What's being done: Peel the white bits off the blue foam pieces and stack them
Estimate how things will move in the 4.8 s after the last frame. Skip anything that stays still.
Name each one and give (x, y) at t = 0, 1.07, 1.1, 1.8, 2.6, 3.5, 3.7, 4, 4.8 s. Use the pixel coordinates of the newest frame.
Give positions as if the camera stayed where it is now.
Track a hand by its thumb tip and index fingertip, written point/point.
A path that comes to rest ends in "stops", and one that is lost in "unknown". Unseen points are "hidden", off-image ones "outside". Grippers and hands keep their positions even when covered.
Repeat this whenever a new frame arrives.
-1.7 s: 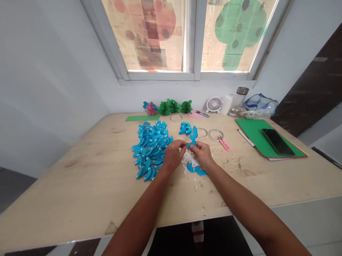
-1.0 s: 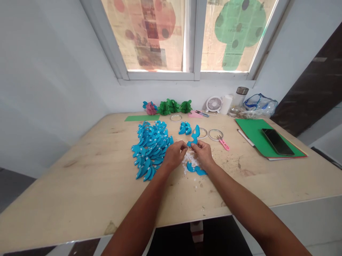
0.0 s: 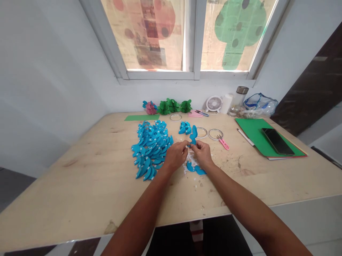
blue S-shaped foam piece: (193, 138) (188, 142) (188, 142) (184, 141) (188, 147) (189, 146) (190, 145) (187, 145) (190, 147)
blue foam piece with white bits: hidden hidden hidden hidden hidden hidden hidden (173, 139) (186, 145)
left hand: (185, 150)/(190, 146) (181, 142)/(181, 141) (182, 142)/(182, 141) (181, 142)/(181, 140) (186, 147)/(185, 144) (151, 144)/(152, 146) (146, 140)/(148, 142) (165, 145)/(166, 146) (181, 149)/(185, 143)
right hand: (190, 145)/(191, 149) (186, 148)/(189, 154) (186, 149)/(189, 154) (184, 149)/(183, 152) (190, 145)/(189, 149) (192, 143)/(190, 147) (192, 143)/(191, 147) (191, 143)/(188, 144) (193, 142)/(190, 143)

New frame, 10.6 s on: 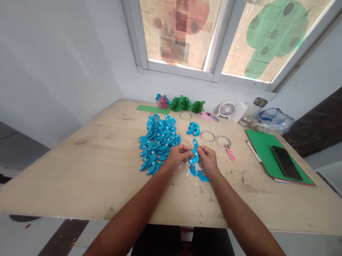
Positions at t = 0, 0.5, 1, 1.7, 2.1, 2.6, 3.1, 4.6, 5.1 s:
blue S-shaped foam piece: (195, 153) (196, 153) (196, 153) (191, 156) (190, 157) (190, 158) (192, 159) stops
left hand: (195, 153)/(192, 153) (196, 155)/(194, 149) (194, 155)/(194, 151) (188, 146)/(188, 145) (189, 146)/(184, 145) (188, 147)/(184, 146) (188, 147)/(188, 148) (189, 150)/(191, 150) (190, 151)/(192, 149)
right hand: (198, 149)/(195, 150) (198, 149)/(197, 150) (198, 149)/(196, 151) (194, 152)/(191, 153) (192, 154)/(190, 156) (191, 154)/(188, 153) (193, 152)/(191, 154) stops

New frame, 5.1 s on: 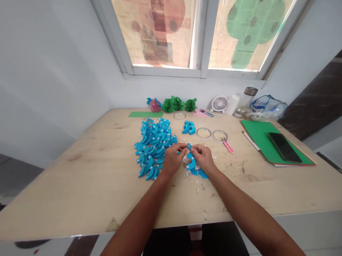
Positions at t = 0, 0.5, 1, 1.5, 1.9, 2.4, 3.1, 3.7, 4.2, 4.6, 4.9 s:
left hand: (186, 149)/(188, 147) (185, 148)/(187, 149) (181, 146)/(184, 149) (184, 148)/(186, 147) (188, 151)/(191, 149) (186, 148)/(187, 144) (188, 150)/(183, 142) (188, 151)/(184, 143) (186, 147)/(186, 142) (185, 148)/(187, 145) (185, 150)/(186, 148)

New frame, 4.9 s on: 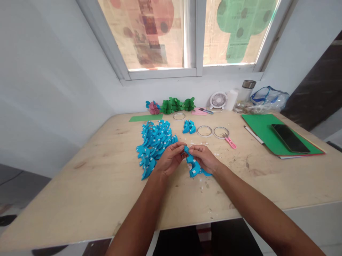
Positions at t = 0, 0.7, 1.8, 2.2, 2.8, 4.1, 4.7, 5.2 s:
blue S-shaped foam piece: (191, 160) (191, 157) (190, 148) (190, 148) (191, 147) stops
left hand: (185, 148)/(186, 146) (182, 143)/(186, 143) (189, 148)/(186, 148) (189, 148)/(185, 148) (187, 148)/(188, 148) (192, 152)/(193, 152) (191, 152)/(192, 150) (191, 151)/(193, 153)
right hand: (189, 151)/(188, 153) (190, 149)/(190, 151) (191, 148)/(191, 151) (191, 147)/(190, 150) (193, 146)/(192, 151) stops

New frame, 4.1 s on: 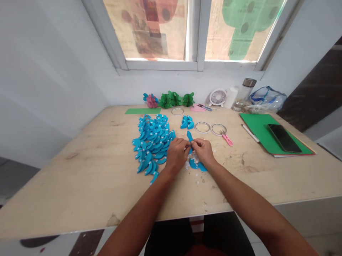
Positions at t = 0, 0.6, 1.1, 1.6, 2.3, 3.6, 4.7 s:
blue S-shaped foam piece: (190, 143) (191, 142) (191, 142) (195, 139) hidden (217, 146) (204, 141)
left hand: (189, 147)/(190, 147) (188, 147)/(190, 145) (188, 147)/(190, 149) (180, 144)/(182, 146) (186, 146)/(189, 142) (186, 144)/(189, 141) (196, 147)/(195, 140)
right hand: (192, 143)/(190, 148) (192, 142)/(190, 148) (192, 142)/(191, 148) (198, 139)/(196, 144) unknown

